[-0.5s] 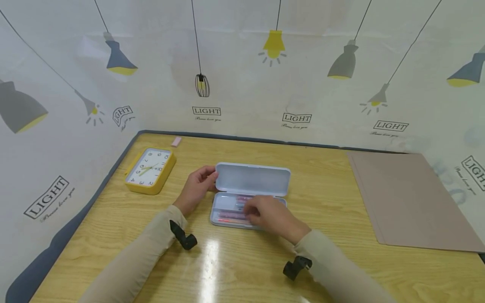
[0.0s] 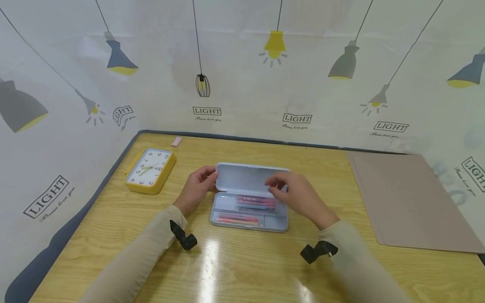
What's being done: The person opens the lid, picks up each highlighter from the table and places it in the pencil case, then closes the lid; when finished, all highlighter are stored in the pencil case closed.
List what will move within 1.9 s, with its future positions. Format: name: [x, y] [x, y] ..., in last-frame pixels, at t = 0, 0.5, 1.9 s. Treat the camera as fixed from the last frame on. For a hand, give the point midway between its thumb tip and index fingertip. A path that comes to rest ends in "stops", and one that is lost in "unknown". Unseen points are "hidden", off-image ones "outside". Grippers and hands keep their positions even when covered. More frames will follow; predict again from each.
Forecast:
light blue pencil case: [251, 194] [251, 194] [252, 213]
left hand: [221, 170] [221, 171] [225, 215]
right hand: [266, 186] [285, 168] [279, 216]

